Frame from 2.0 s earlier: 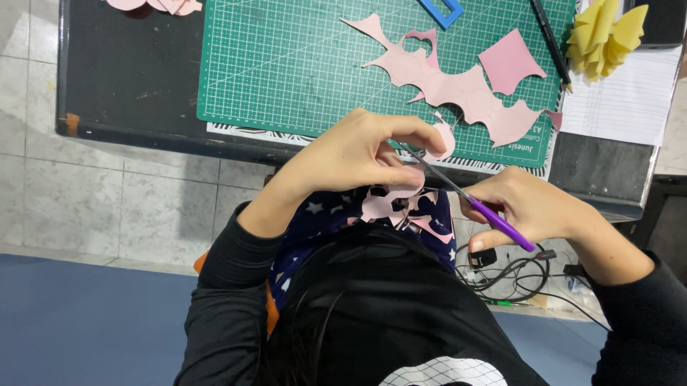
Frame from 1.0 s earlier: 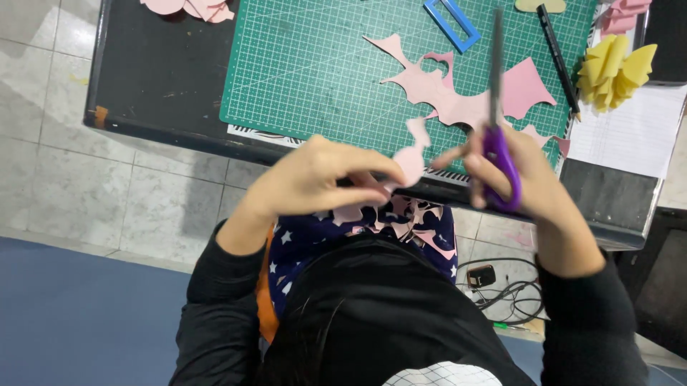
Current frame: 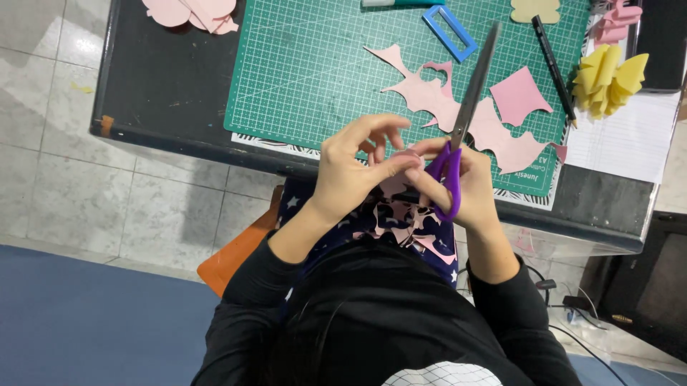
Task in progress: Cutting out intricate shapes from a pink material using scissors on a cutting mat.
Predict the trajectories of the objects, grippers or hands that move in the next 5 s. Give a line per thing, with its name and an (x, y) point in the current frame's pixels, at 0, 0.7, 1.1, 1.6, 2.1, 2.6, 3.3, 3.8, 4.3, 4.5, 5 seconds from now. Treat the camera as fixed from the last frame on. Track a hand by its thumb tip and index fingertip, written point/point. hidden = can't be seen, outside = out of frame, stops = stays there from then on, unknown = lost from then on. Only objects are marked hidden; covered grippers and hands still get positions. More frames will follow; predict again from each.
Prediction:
purple-handled scissors: (456, 142) (563, 185) (587, 213) (595, 220) (595, 212) (559, 164) (504, 244) (465, 224) (467, 218) stops
long jagged pale pink sheet: (451, 113) (451, 113) (451, 113) (468, 113) (480, 137) (495, 152) (486, 129) (491, 133) (490, 136) (491, 136) (497, 140)
left hand: (420, 156)/(408, 119) outside outside (391, 107)/(416, 80) (435, 143)/(431, 145) (464, 162)/(470, 141) (460, 156)/(451, 164) (470, 163)/(460, 173) (470, 171)/(461, 181) (470, 172)/(461, 182) (473, 180)/(461, 183)
right hand: (410, 173)/(415, 152) (493, 186)/(517, 174) (522, 210)/(543, 200) (526, 217)/(549, 205) (525, 212)/(546, 196) (484, 173)/(508, 169) (468, 282)/(470, 252) (435, 261)/(443, 244) (432, 254)/(444, 241) (434, 253)/(447, 246) (435, 253)/(446, 236)

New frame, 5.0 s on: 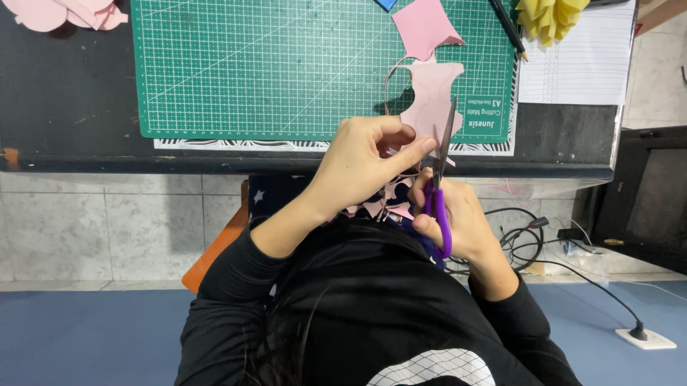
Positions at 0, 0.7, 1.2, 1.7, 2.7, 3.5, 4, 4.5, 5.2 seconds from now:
purple-handled scissors: (437, 181) (438, 180) (442, 182) (446, 181) (451, 173) (447, 175) (449, 174) (450, 176) (445, 179)
long jagged pale pink sheet: (432, 101) (433, 103) (443, 93) (446, 96) (405, 85) (401, 84) (413, 85) stops
left hand: (428, 145)/(419, 151) (428, 147)/(417, 149) (432, 131)/(424, 72) (438, 124)/(439, 73) (438, 146)/(398, 98) (433, 143)/(390, 98) (435, 143)/(408, 86) (431, 140)/(404, 76) (428, 145)/(413, 83)
right hand: (407, 225)/(418, 205) (408, 223)/(422, 213) (410, 221)/(425, 215) (414, 229)/(422, 214) (434, 220)/(407, 201) (430, 218)/(417, 208) (432, 221)/(418, 201) (434, 224)/(424, 212) (429, 228)/(424, 217)

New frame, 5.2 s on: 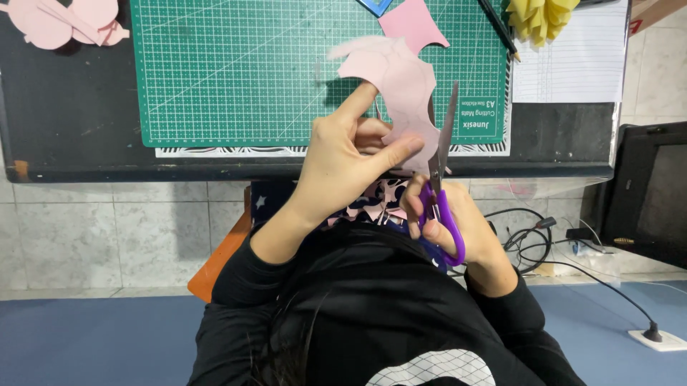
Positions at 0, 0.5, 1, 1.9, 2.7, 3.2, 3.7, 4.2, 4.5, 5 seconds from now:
purple-handled scissors: (437, 180) (438, 180) (441, 185) (444, 185) (445, 183) (446, 182) (449, 185) (441, 189) (426, 185) (424, 187)
long jagged pale pink sheet: (406, 88) (407, 88) (415, 89) (424, 88) (428, 95) (430, 100) (428, 103) (427, 103) (409, 89) (410, 92)
left hand: (418, 147)/(401, 87) (418, 148)/(400, 78) (417, 144)/(407, 82) (417, 152)/(410, 95) (410, 161)/(411, 102) (413, 170)/(414, 108) (409, 171)/(404, 124) (399, 147)/(407, 96) (404, 148)/(409, 88) (403, 156)/(401, 86)
right hand: (421, 229)/(418, 218) (422, 230)/(424, 221) (426, 234)/(432, 225) (433, 242)/(448, 226) (441, 241)/(458, 222) (450, 242)/(457, 218) (449, 247)/(469, 220) (440, 239)/(457, 223) (415, 237)/(413, 221) (406, 232)/(403, 220)

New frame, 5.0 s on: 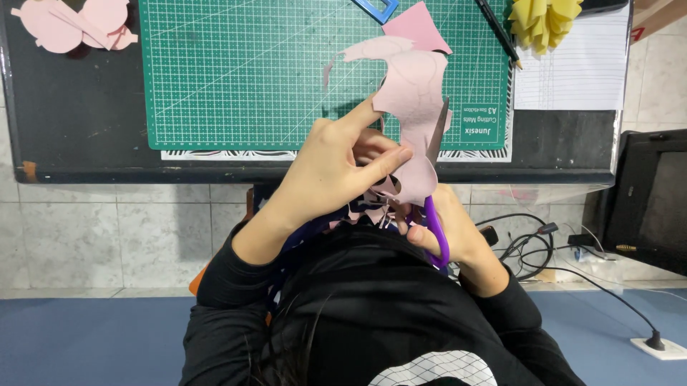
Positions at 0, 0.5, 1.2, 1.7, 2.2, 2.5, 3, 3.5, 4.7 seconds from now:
purple-handled scissors: (427, 189) (427, 189) (429, 186) (435, 180) (438, 176) (440, 177) (440, 175) (442, 177) (442, 181)
long jagged pale pink sheet: (413, 94) (412, 94) (411, 96) (400, 102) (400, 105) (401, 106) (400, 103) (403, 107) (405, 109)
left hand: (406, 158)/(405, 88) (407, 158)/(405, 98) (417, 137)/(398, 77) (423, 147)/(407, 107) (420, 147)/(408, 105) (422, 149)/(408, 110) (418, 145)/(405, 98) (420, 149)/(402, 125) (418, 148)/(402, 99)
right hand: (409, 234)/(405, 222) (404, 227)/(406, 222) (406, 227)/(394, 214) (414, 223)/(397, 208) (421, 221)/(388, 203) (426, 221)/(389, 196) (418, 215)/(399, 198) (432, 223)/(401, 186) (428, 227)/(406, 219)

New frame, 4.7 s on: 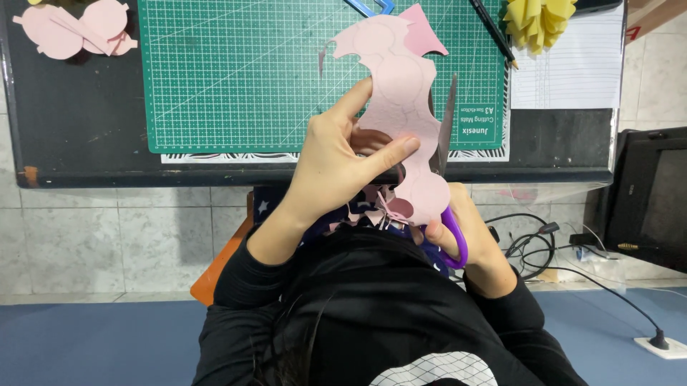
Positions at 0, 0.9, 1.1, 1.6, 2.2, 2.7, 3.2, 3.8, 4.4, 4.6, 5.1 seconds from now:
long jagged pale pink sheet: (401, 108) (415, 108) (413, 108) (418, 107) (421, 105) (427, 107) (426, 111) (427, 113) (417, 109) stops
left hand: (415, 146)/(399, 99) (418, 147)/(394, 71) (415, 148)/(394, 73) (416, 153)/(401, 72) (411, 158)/(402, 70) (404, 164)/(410, 78) (402, 167)/(412, 85) (411, 159)/(415, 84) (416, 153)/(404, 75) (417, 154)/(410, 78) (414, 157)/(405, 82)
right hand: (426, 226)/(404, 218) (438, 227)/(409, 218) (435, 228)/(431, 222) (436, 232)/(420, 203) (435, 239)/(449, 225) (444, 238)/(450, 218) (443, 241)/(464, 219) (445, 245)/(471, 222) (416, 233)/(408, 222) (414, 230)/(396, 217) (408, 233)/(400, 219)

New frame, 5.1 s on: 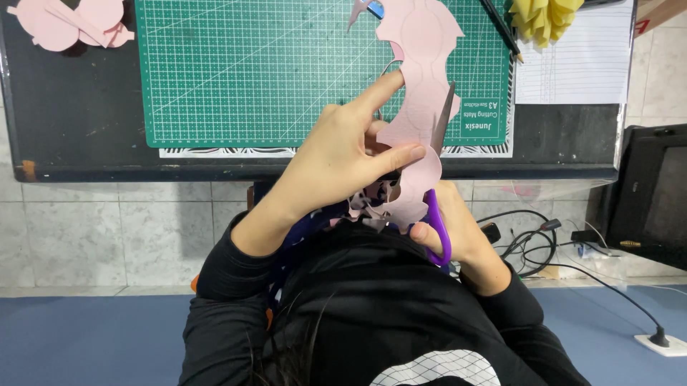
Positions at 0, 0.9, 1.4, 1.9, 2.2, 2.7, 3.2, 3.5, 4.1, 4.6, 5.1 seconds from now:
purple-handled scissors: (432, 180) (434, 177) (438, 180) (439, 181) (441, 182) (437, 163) (411, 165) (418, 187) (431, 177) stops
long jagged pale pink sheet: (424, 105) (431, 105) (410, 138) (407, 140) (406, 139) (409, 118) (393, 103) (384, 90) (408, 119) stops
left hand: (418, 153)/(410, 76) (418, 155)/(415, 72) (403, 154)/(407, 61) (397, 158)/(410, 53) (396, 156)/(410, 50) (415, 188)/(401, 191) (397, 120)/(394, 136) (395, 109)/(387, 132) (404, 138)/(391, 151) stops
right hand: (411, 231)/(403, 216) (411, 216)/(409, 227) (433, 237)/(452, 216) (436, 237)/(455, 217) (434, 235)/(460, 218) (410, 205)/(420, 209) (377, 211)/(388, 203) (412, 238)/(404, 228) (423, 235)/(431, 213) (420, 232)/(432, 215) (418, 230)/(437, 221)

